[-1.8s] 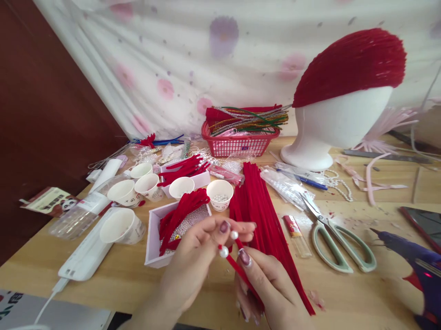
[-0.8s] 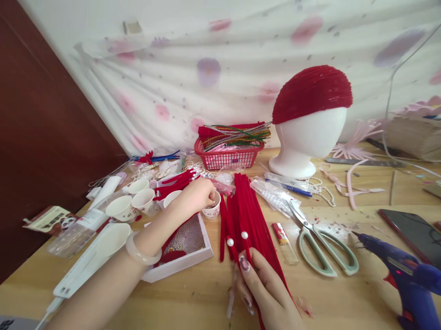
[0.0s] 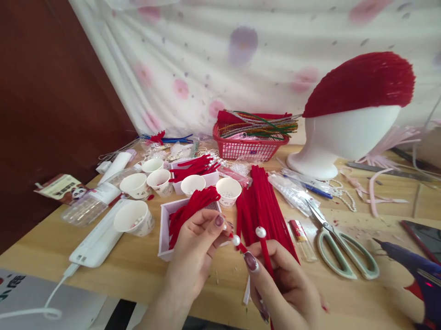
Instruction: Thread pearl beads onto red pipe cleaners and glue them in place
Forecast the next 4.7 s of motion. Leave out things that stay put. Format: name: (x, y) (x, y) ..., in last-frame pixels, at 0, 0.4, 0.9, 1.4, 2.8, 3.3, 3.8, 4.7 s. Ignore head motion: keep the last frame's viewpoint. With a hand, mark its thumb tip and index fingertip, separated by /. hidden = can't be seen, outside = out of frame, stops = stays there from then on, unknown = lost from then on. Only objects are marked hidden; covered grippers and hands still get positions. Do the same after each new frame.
pair of red pipe cleaners with large pearls: (256, 256) (248, 252) (249, 256) (248, 256) (257, 260) (239, 268) stops
small white pearl bead: hidden (221, 236) (218, 241) (219, 244) (240, 248) (228, 254) (216, 260) (217, 262)
left hand: (230, 214)/(222, 218) (227, 220)/(220, 222) (223, 226)/(220, 228) (223, 232)/(222, 233) (235, 224)/(225, 221) (229, 221)/(227, 244) (232, 226)/(228, 245) (227, 222)/(231, 241)
right hand: (247, 247)/(241, 260) (237, 246)/(238, 263) (244, 258)/(238, 258) (244, 259)/(238, 260) (259, 256)/(250, 291) unknown

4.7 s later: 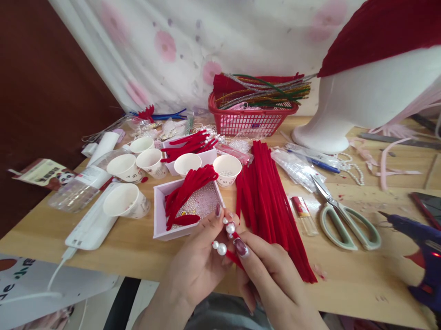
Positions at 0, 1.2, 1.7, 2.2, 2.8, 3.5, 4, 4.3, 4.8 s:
pair of red pipe cleaners with large pearls: (236, 252) (236, 251) (238, 252) (242, 247) (246, 244) (242, 243) (232, 242) stops
small white pearl bead: (215, 245) (216, 244) (218, 243) (223, 232) (228, 226) (224, 226) (222, 240) (218, 234) (217, 235)
small white pearl bead: (225, 221) (230, 218) (235, 224) (242, 220) (243, 222) (236, 222) (215, 218) (215, 216) (214, 214)
left hand: (225, 205)/(230, 223) (230, 207)/(233, 222) (232, 212)/(236, 230) (220, 208)/(231, 209) (256, 229)/(242, 211) (250, 228)/(233, 208) (230, 218)/(220, 214) (220, 213)/(215, 210) (225, 212)/(220, 210)
right hand: (234, 242)/(236, 276) (233, 238)/(243, 278) (235, 239)/(243, 279) (238, 230)/(237, 263) (248, 237)/(227, 255) (241, 247)/(242, 272) (236, 254)/(237, 280) (236, 252)/(241, 282) (237, 251)/(248, 283)

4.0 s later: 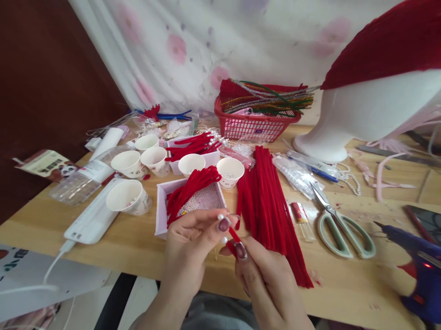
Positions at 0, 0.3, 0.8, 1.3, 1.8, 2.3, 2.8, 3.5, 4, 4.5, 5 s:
pair of red pipe cleaners with large pearls: (235, 242) (236, 243) (235, 242) (237, 245) (238, 248) (237, 251) (239, 251) (242, 253) stops
small white pearl bead: (220, 217) (220, 216) (219, 213) (223, 220) (224, 214) (229, 222) (228, 217) (232, 220) (234, 222) (236, 226) (238, 229)
left hand: (236, 217)/(225, 214) (226, 213)/(220, 210) (230, 211)/(225, 210) (238, 224)/(228, 221) (230, 208)/(234, 221) (231, 218)/(240, 220) (231, 218)/(229, 210) (231, 217)/(224, 214) (239, 222)/(235, 218) (240, 226)/(235, 221) (239, 225)/(242, 226)
right hand: (238, 254)/(238, 280) (239, 252)/(243, 281) (239, 252)/(249, 282) (242, 254)/(244, 281) (243, 255)/(234, 273) (237, 251)/(247, 286) (249, 248)/(233, 271) (248, 250)/(250, 284) (255, 251)/(243, 278) (247, 256)/(260, 294) (248, 248)/(255, 289)

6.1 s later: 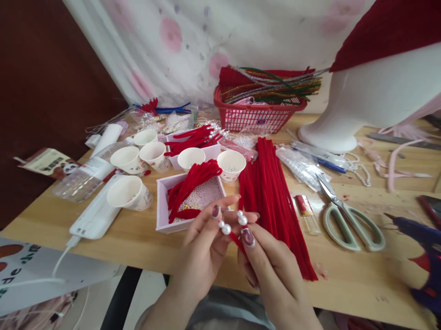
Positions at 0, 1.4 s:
small white pearl bead: (222, 224) (231, 220)
left hand: (226, 207)/(235, 203) (231, 214)/(232, 217)

